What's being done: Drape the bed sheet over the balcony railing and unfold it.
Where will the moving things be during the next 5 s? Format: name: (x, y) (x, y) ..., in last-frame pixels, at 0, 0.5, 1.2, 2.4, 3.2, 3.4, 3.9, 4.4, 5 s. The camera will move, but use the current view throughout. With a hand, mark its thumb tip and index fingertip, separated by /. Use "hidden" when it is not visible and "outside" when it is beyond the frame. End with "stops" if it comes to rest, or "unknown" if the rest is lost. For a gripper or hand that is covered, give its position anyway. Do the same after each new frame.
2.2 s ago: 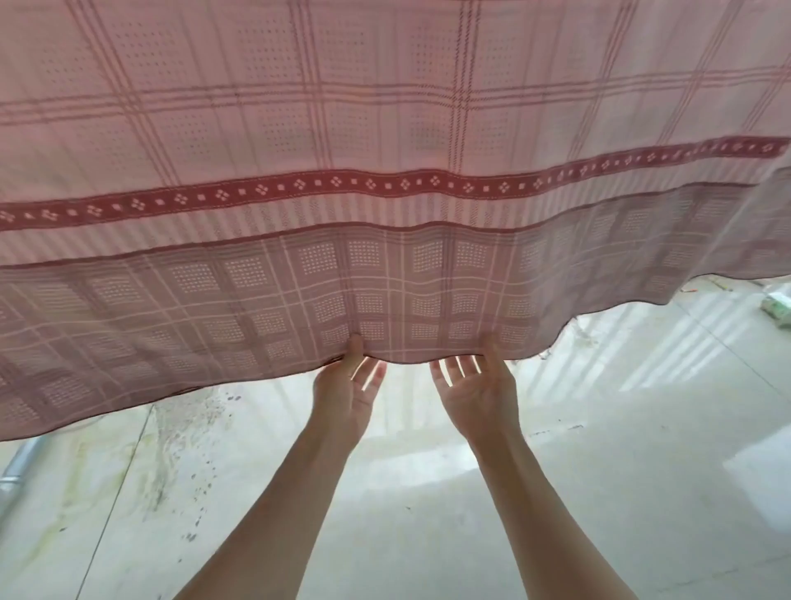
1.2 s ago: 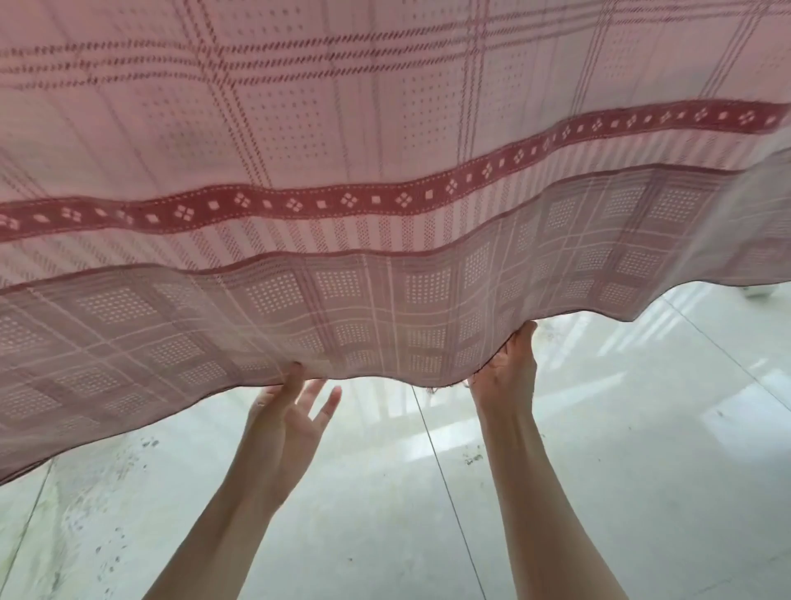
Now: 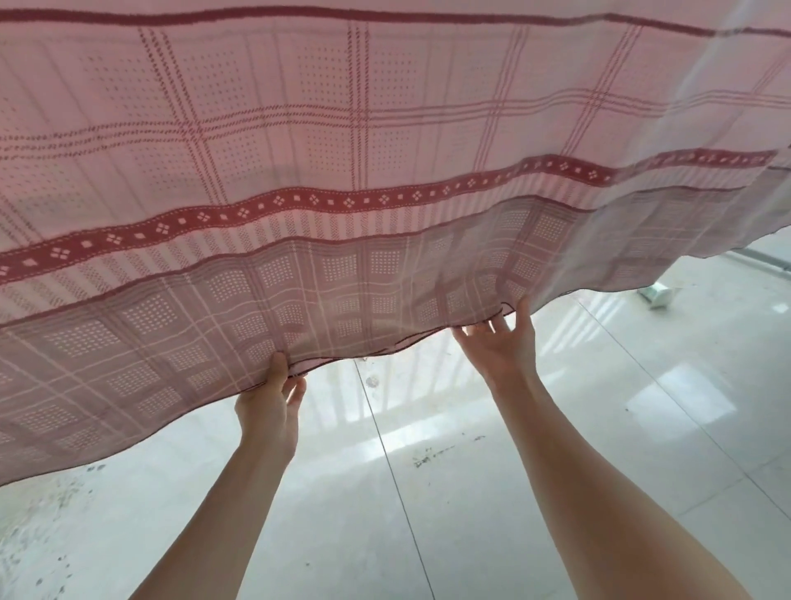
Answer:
pink patterned bed sheet: (383, 186) (450, 168) (558, 172) (576, 158) (633, 144) (652, 137) (682, 157) (719, 156) (725, 159)
left hand: (285, 353)/(281, 353) (316, 361)/(316, 356) (508, 327)/(501, 321) (606, 302)/(596, 297) (563, 280)/(562, 282) (570, 276)/(575, 278) (683, 274)/(688, 271) (669, 276)/(675, 278) (651, 275)/(661, 276)
right hand: (510, 287)/(484, 291) (562, 311)/(563, 307) (582, 296)/(566, 289) (630, 290)/(622, 285) (703, 254)/(703, 250) (693, 252)/(688, 247) (687, 262)/(680, 261) (747, 229)/(738, 219) (767, 228)/(752, 223)

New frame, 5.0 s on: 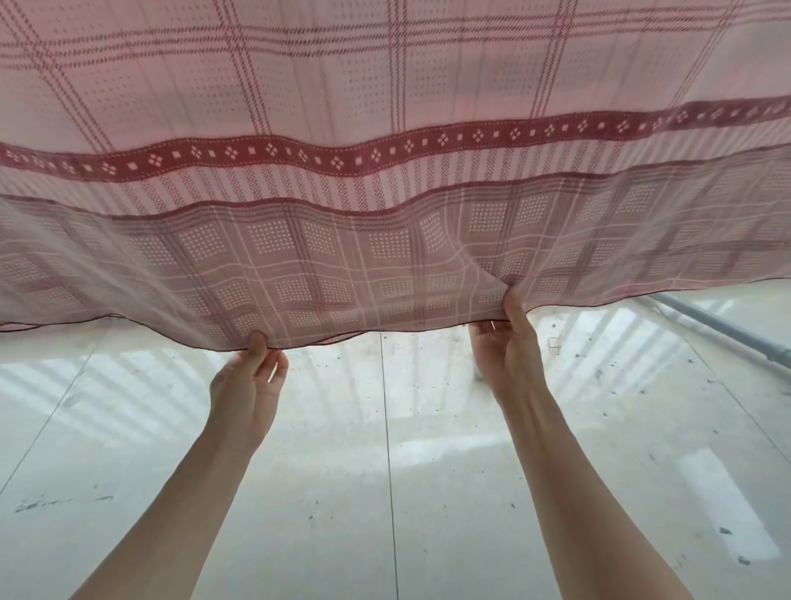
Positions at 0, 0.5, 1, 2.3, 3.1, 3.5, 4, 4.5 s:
pink patterned bed sheet: (389, 167) (406, 165) (433, 136) (504, 168) (488, 119) (559, 119) (596, 122) (628, 152)
left hand: (263, 334)/(260, 339) (270, 339)/(269, 340) (457, 336)/(460, 323) (454, 319)/(452, 316) (471, 281)/(469, 274) (588, 292)/(588, 282) (568, 286)/(567, 283) (642, 288)/(643, 281)
right hand: (503, 286)/(495, 275) (499, 300)/(497, 300) (504, 330)/(496, 322) (705, 293)/(660, 299) (613, 273)/(601, 258) (740, 239)/(666, 247) outside/(768, 226) outside/(763, 249)

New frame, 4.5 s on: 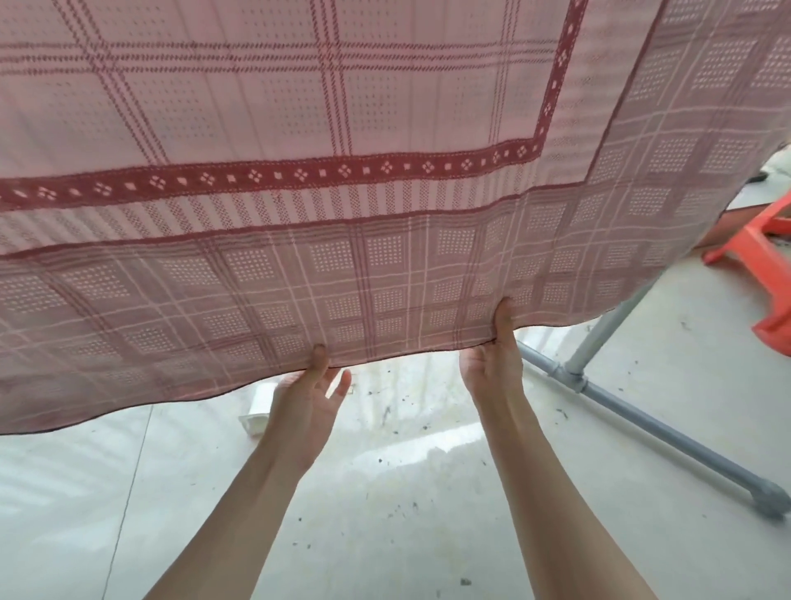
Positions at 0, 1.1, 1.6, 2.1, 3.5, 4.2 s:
pink patterned bed sheet: (346, 186) (406, 169) (428, 159) (436, 164) outside outside
left hand: (325, 348)/(325, 340) (402, 329)/(395, 331) (407, 325)/(402, 329) (451, 328)/(450, 323) unknown
right hand: (502, 299)/(480, 284) (603, 279)/(582, 256) (638, 294)/(623, 302) (675, 302)/(668, 308) unknown

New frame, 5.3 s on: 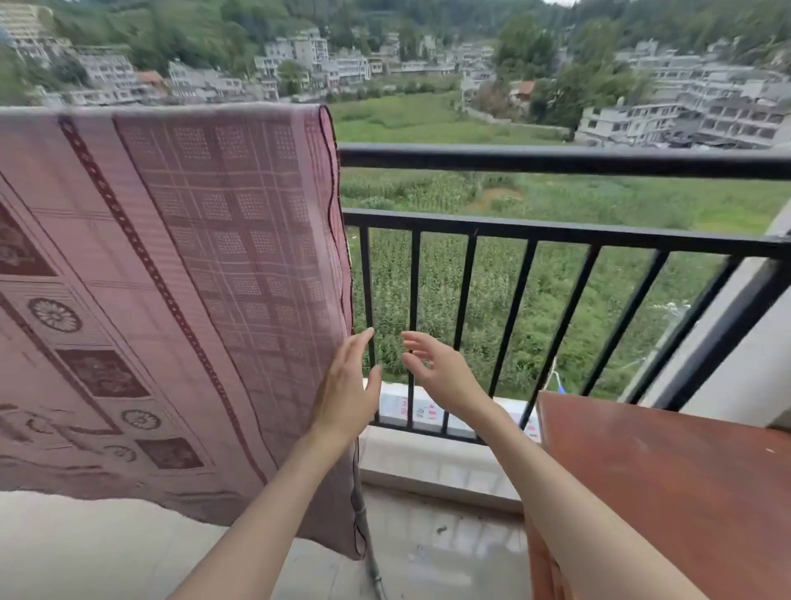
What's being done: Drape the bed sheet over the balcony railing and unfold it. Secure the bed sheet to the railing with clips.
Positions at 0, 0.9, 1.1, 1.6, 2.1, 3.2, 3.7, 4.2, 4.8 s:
pink patterned bed sheet: (179, 309) (179, 309) (179, 309) (179, 309) (179, 309) (158, 298) (172, 297) (168, 293) (163, 277)
white plastic clip: outside outside outside outside (444, 414) (358, 252) (367, 247) (386, 273) (395, 271)
white plastic clip: hidden hidden outside outside (479, 474) (403, 287) (423, 279) (449, 277) (445, 270)
left hand: (377, 362)/(373, 325) outside outside outside (446, 415)/(450, 414) (339, 313)/(337, 300) (347, 306)/(339, 295) (351, 310)/(345, 285) (362, 317)/(357, 306)
right hand: (401, 353)/(399, 332) outside outside outside (457, 431)/(449, 446) (370, 257)/(355, 268) (381, 257)/(369, 264) (403, 280)/(408, 290) (391, 287)/(381, 251)

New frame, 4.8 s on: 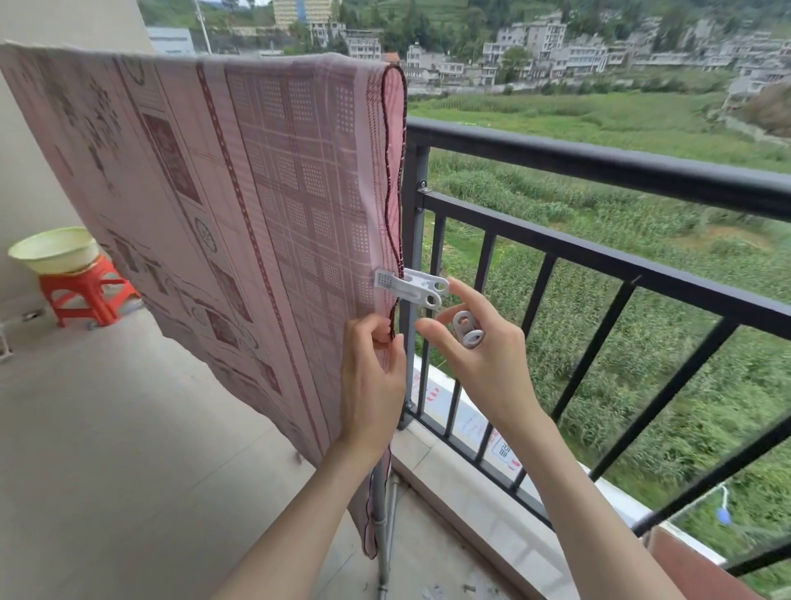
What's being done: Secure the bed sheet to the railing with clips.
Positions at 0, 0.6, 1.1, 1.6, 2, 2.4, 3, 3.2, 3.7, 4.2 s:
pink patterned bed sheet: (235, 235) (265, 264) (268, 308) (275, 327) (248, 310) (230, 305) (222, 324) (185, 310) (194, 308) (124, 286)
white plastic clip: (467, 329) (418, 472) (444, 467) (484, 464) (447, 599) outside outside outside outside outside
left hand: (399, 337)/(393, 324) (386, 484)/(365, 467) (352, 530)/(359, 535) (335, 594)/(342, 596) outside outside outside outside outside outside
right hand: (420, 320)/(440, 273) (399, 472)/(397, 458) (433, 463)/(431, 471) (487, 460)/(475, 449) (438, 591)/(424, 588) outside outside outside outside outside

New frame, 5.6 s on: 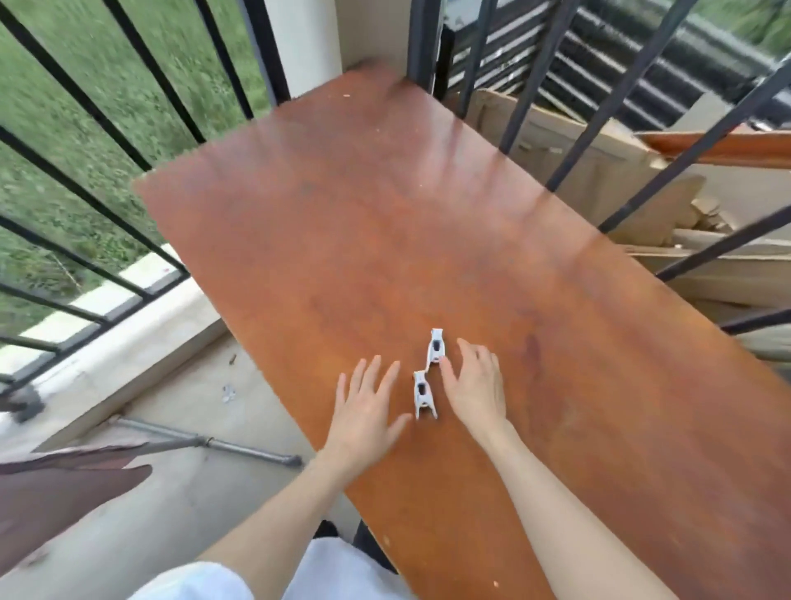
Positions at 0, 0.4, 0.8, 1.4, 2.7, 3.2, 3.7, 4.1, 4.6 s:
white plastic clip: (424, 395) (409, 395) (238, 406) hidden hidden hidden hidden hidden hidden
white plastic clip: (436, 349) (439, 348) (297, 348) outside hidden hidden hidden hidden hidden
left hand: (409, 408)/(396, 355) (402, 400)/(399, 363) (237, 416)/(234, 365) unknown
right hand: (445, 355)/(460, 339) (435, 354)/(445, 347) (295, 355)/(301, 342) unknown

